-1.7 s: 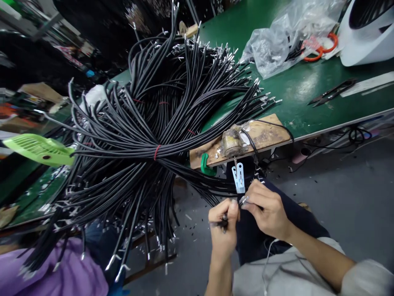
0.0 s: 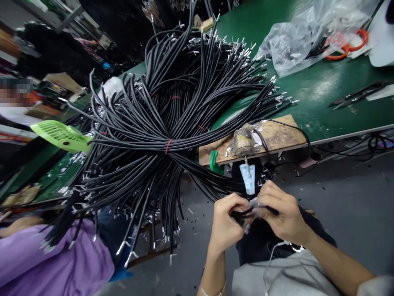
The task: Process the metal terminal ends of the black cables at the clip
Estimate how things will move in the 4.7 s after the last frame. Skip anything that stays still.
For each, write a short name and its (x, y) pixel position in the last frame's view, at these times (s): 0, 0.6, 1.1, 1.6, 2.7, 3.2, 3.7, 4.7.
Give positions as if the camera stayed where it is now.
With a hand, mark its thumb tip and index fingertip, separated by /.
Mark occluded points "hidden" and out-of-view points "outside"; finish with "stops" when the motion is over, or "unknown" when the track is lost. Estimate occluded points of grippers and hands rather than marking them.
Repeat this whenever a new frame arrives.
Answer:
left hand: (252, 215)/(251, 213) (245, 209)/(247, 226) (250, 207)/(250, 226) (248, 208)/(248, 227) (238, 206)/(240, 218) (250, 221)/(245, 233) (250, 210)/(244, 216) (254, 212)/(255, 210)
right hand: (255, 207)/(257, 211) (254, 198)/(253, 208) (257, 203)/(252, 198) (254, 202)/(258, 205) (259, 203)/(249, 196) (261, 221)/(261, 231) (254, 166)/(242, 182) (257, 206)/(259, 205)

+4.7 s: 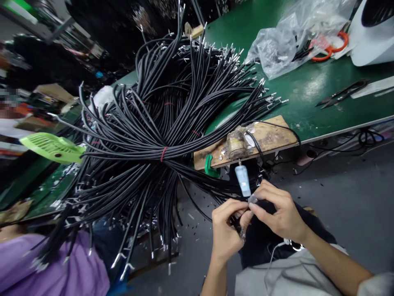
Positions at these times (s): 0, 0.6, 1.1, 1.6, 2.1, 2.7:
left hand: (250, 213)/(251, 212) (243, 207)/(247, 218) (252, 214)/(245, 223) (237, 205)/(241, 213) (250, 217)/(250, 223) (247, 205)/(246, 209)
right hand: (252, 207)/(254, 207) (251, 196)/(248, 206) (247, 202)/(247, 199) (253, 221)/(254, 220) (254, 211)/(260, 224) (244, 169)/(236, 183)

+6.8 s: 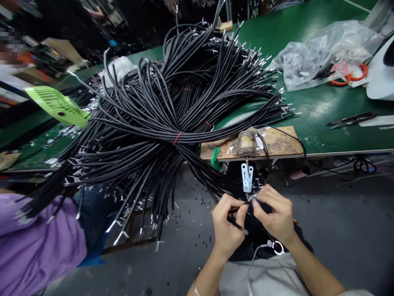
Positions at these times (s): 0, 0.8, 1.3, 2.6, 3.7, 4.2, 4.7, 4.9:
left hand: (244, 206)/(244, 211) (239, 201)/(239, 216) (249, 217)/(245, 217) (242, 208)/(242, 209) (241, 201)/(238, 219) (248, 207)/(242, 216) (249, 210)/(242, 212) (244, 211)/(238, 213)
right hand: (253, 201)/(253, 203) (247, 201)/(245, 207) (250, 209)/(250, 222) (262, 181)/(255, 183) (253, 192)/(247, 200) (249, 198)/(251, 202) (253, 193)/(257, 197) (255, 170)/(249, 183)

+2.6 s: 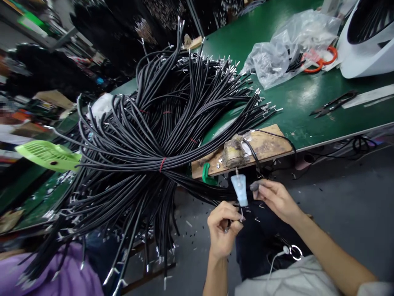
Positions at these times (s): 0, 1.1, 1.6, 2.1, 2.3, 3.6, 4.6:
black cable bundle with red tie: (162, 164) (162, 165) (162, 164) (162, 164) (162, 165) (160, 162) (180, 154)
left hand: (241, 224)/(242, 223) (240, 214)/(241, 235) (249, 220)/(245, 230) (249, 224)/(242, 228) (243, 227)/(237, 231) (219, 206)/(205, 201) (239, 224)/(234, 205)
right hand: (258, 187)/(252, 191) (250, 203)/(246, 212) (247, 211)/(250, 214) (249, 205)/(256, 207) (245, 180)/(244, 194) (276, 189)/(271, 192) (263, 227)/(258, 212)

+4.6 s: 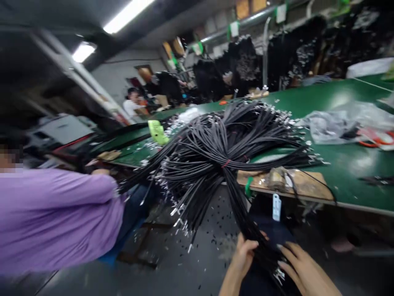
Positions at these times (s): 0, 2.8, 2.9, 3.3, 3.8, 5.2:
black cable bundle with red tie: (227, 163) (204, 137) stops
black smartphone: hidden hidden (218, 268) (256, 253) (264, 254) (265, 256)
right hand: (281, 260)/(276, 245) (244, 187)/(236, 173) (266, 221)/(256, 205) (284, 268)/(284, 242) (273, 269)/(279, 237) (264, 278)/(277, 234)

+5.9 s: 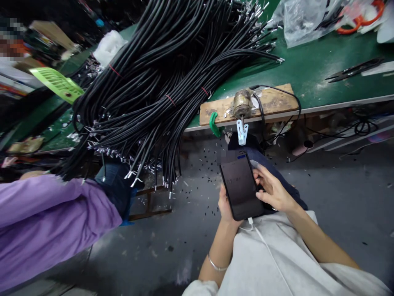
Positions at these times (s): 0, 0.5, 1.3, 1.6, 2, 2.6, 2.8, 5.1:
black smartphone: (241, 186) (242, 186) (236, 189) (233, 190) (231, 192) (229, 195) (219, 198) hidden
left hand: (223, 183)/(248, 176) (224, 182)/(249, 175) (218, 186)/(244, 179) (215, 188)/(242, 181) (213, 188)/(238, 181) (216, 194)/(235, 187) (216, 196)/(230, 191) unknown
right hand: (255, 193)/(251, 165) (255, 195)/(252, 165) (250, 195)/(249, 169) (248, 195)/(247, 170) (245, 195)/(242, 170) (243, 195)/(238, 175) (241, 197)/(235, 187) (236, 221)/(227, 217)

